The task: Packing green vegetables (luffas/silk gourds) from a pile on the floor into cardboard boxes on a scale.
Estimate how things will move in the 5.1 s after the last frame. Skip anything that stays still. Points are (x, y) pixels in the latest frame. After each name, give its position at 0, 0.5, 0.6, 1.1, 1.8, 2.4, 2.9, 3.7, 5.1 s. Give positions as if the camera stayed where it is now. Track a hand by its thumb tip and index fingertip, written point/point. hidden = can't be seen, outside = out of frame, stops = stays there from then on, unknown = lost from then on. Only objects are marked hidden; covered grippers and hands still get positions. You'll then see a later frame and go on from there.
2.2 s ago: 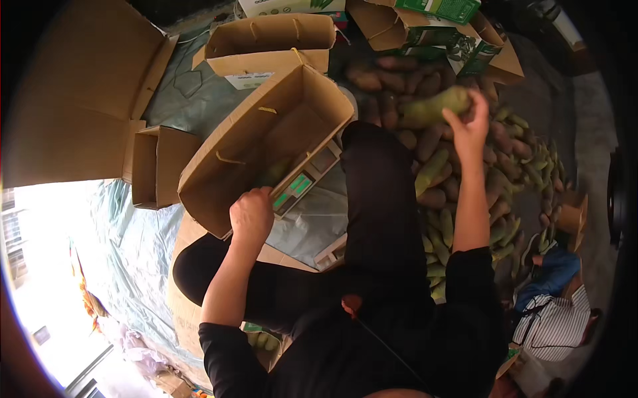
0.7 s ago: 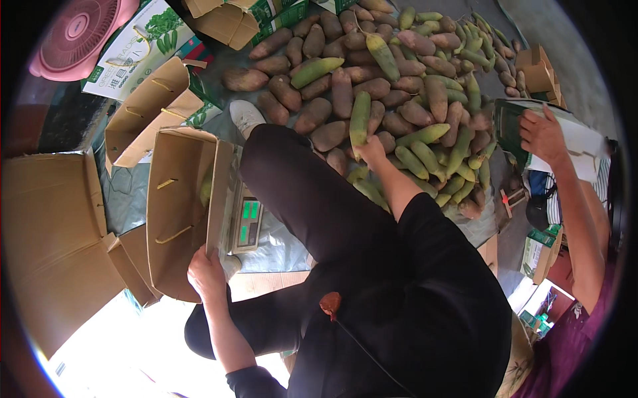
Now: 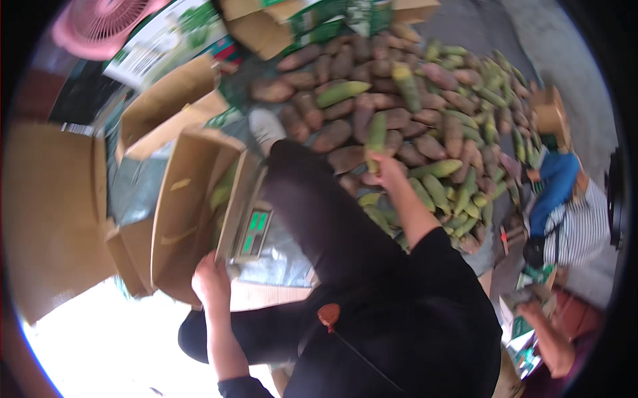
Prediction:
cardboard gift box with yellow rope handles: (202, 214) (202, 220) (195, 229) (197, 211) (199, 213) (202, 212) (201, 213) (200, 207) (197, 203)
green gourd: (376, 139) (240, 120) (190, 175) (197, 195) (203, 212) (203, 212) (203, 212) hidden hidden
green gourd: (437, 170) (437, 170) (437, 170) (437, 170) (437, 169) (437, 169) (355, 92) (211, 189) (211, 189)
green gourd: (437, 192) (437, 192) (437, 192) (437, 192) hidden hidden hidden hidden (414, 199)
left hand: (221, 261)/(217, 253) (223, 255)/(219, 250) (222, 257)/(217, 253) (219, 255)/(213, 253) (216, 256)/(213, 251) (221, 258)/(217, 251) (222, 255)/(220, 249) (216, 249)/(210, 244) (212, 250)/(207, 243)
right hand: (370, 153)/(370, 157) (297, 137)/(274, 94) (242, 162)/(212, 139) (184, 247)/(174, 234) (429, 181)/(430, 174) (422, 183)/(426, 166) (377, 98)/(390, 64) (255, 108)/(261, 84) (410, 201)/(407, 192)

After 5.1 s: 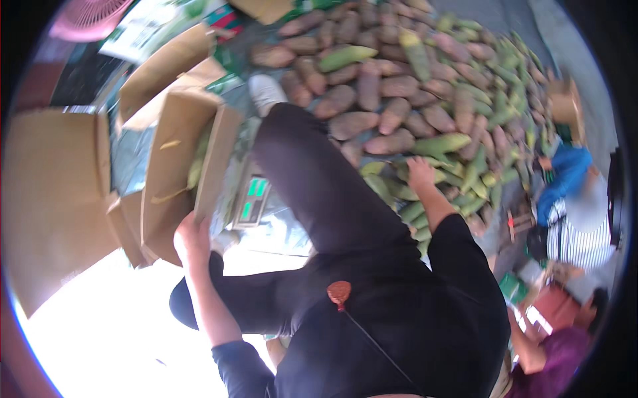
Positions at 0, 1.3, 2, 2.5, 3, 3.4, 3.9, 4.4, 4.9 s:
cardboard gift box with yellow rope handles: (189, 174) (190, 206) (187, 180) (192, 176) (188, 178) (182, 182) (181, 184) (187, 177) (185, 183)
green gourd: (417, 172) (141, 193) (191, 174) stops
green gourd: hidden hidden hidden (380, 188) (375, 170) (381, 161) (271, 35) (207, 137) (207, 137)
left hand: (205, 220)/(199, 214) (199, 234)/(200, 240) (198, 231)/(188, 223) (193, 225)/(184, 218) (194, 220)/(184, 216) (194, 222)/(185, 218) (200, 224)/(193, 220) (196, 227)/(189, 221) (194, 222)/(187, 217)
right hand: (413, 174)/(409, 164) (145, 216)/(115, 200) (289, 90)/(285, 73) (376, 169)/(381, 162) (372, 186)/(377, 166) (378, 170)/(381, 150) (308, 17)/outside (216, 92)/(226, 61) (384, 170)/(391, 169)

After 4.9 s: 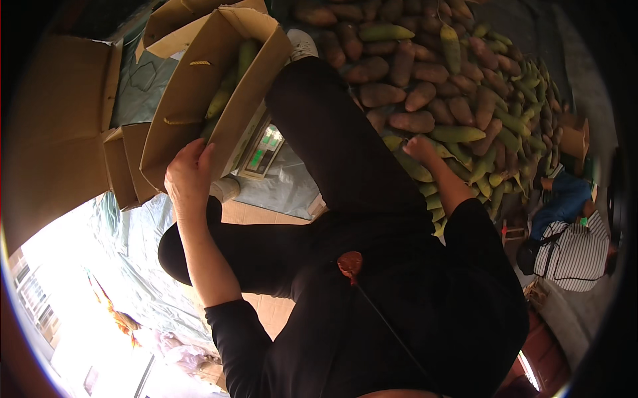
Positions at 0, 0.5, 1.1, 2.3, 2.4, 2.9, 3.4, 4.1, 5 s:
cardboard gift box with yellow rope handles: (216, 98) (246, 82) (244, 83) (214, 86) (209, 91) (201, 99) (204, 113) hidden (217, 99)
green gourd: hidden (393, 146) (393, 146) hidden hidden (407, 128) (265, 22) (211, 111) (211, 111)
left hand: (215, 142)/(207, 137) (211, 140)/(203, 133) (208, 138)/(200, 132) (217, 135)/(207, 131) (214, 137)/(203, 133) (205, 139)/(196, 136) (186, 136)/(179, 133) unknown
right hand: (408, 147)/(413, 149) (391, 160)/(395, 159) (410, 152)/(414, 147) (402, 157)/(396, 145) (398, 155)/(392, 146) (415, 142)/(419, 122) (293, 27)/outside (361, 1)/outside (414, 131)/(415, 128)

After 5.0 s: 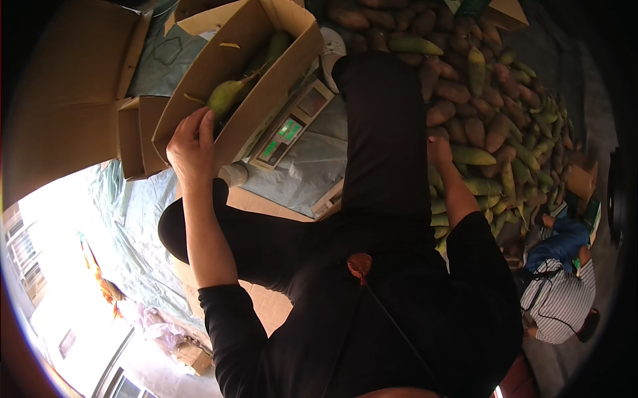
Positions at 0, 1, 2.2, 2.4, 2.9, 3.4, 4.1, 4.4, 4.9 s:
cardboard gift box with yellow rope handles: (239, 88) (224, 90) (270, 323) (261, 331) (261, 331) hidden hidden hidden hidden
left hand: (208, 113)/(204, 109) (181, 151)/(183, 164) (278, 340)/(281, 341) (255, 331)/(258, 331) (173, 207)/(169, 202) (239, 112)/(238, 102) (238, 110)/(238, 103) (239, 109)/(239, 102) (237, 115)/(209, 75)
right hand: (423, 145)/(425, 142) (294, 10)/(301, 7) (234, 283)/(231, 276) (194, 258)/(193, 246) outside outside unknown

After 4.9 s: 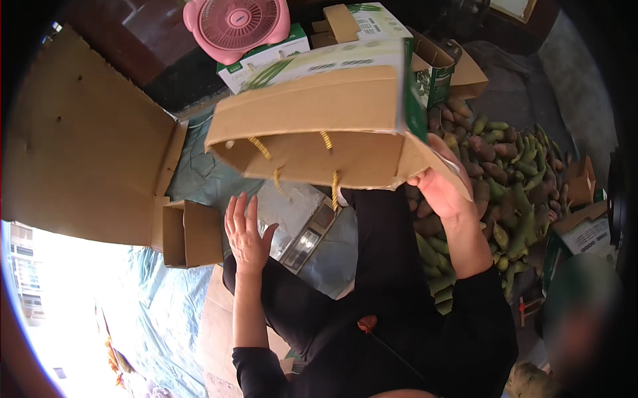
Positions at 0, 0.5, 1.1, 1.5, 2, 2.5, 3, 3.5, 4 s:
green and white gift box with rope handles: (324, 119) (261, 181) (256, 207) (255, 212) (242, 218) (260, 217) (264, 210) (255, 212) (248, 218)
green gourd: (427, 251) (427, 251) (427, 251) (418, 241) (418, 240) (419, 242) (402, 150) (287, 184) hidden
left hand: (272, 226)/(255, 198) (245, 247)/(250, 234) (264, 239)/(259, 235) (264, 241)/(261, 237) (257, 244)/(255, 239) (266, 244)/(264, 239) stops
right hand: (433, 144)/(417, 138) (348, 150)/(336, 141) (410, 195)/(410, 191) (404, 246)/(406, 241) (404, 241)/(407, 230) (412, 247)/(412, 232) (398, 160)/(404, 137) (241, 211)/(235, 203) (246, 196)/(235, 185)

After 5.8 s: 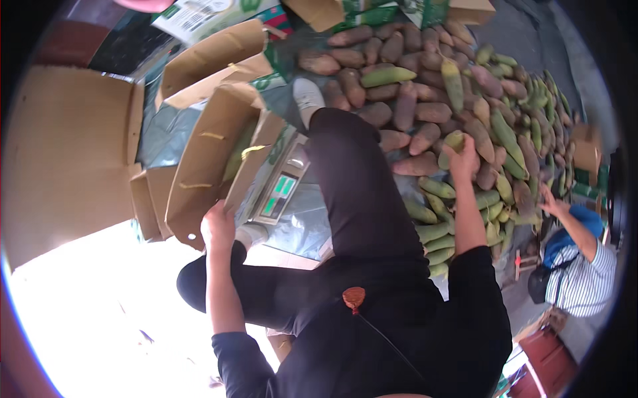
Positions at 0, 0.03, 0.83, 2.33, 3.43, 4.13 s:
green and white gift box with rope handles: (227, 167) (223, 166) (221, 168) (216, 169) (223, 171) (218, 178)
green gourd: (452, 149) (450, 143) (211, 150) hidden hidden (225, 172)
green gourd: (484, 200) (484, 200) (484, 200) (476, 200) (486, 175) (147, 208)
right hand: (443, 145)/(457, 134) (444, 141)/(459, 129) (199, 175)/(202, 149) (443, 211)/(445, 206) (504, 167)/(497, 164) (205, 103)/(200, 119)

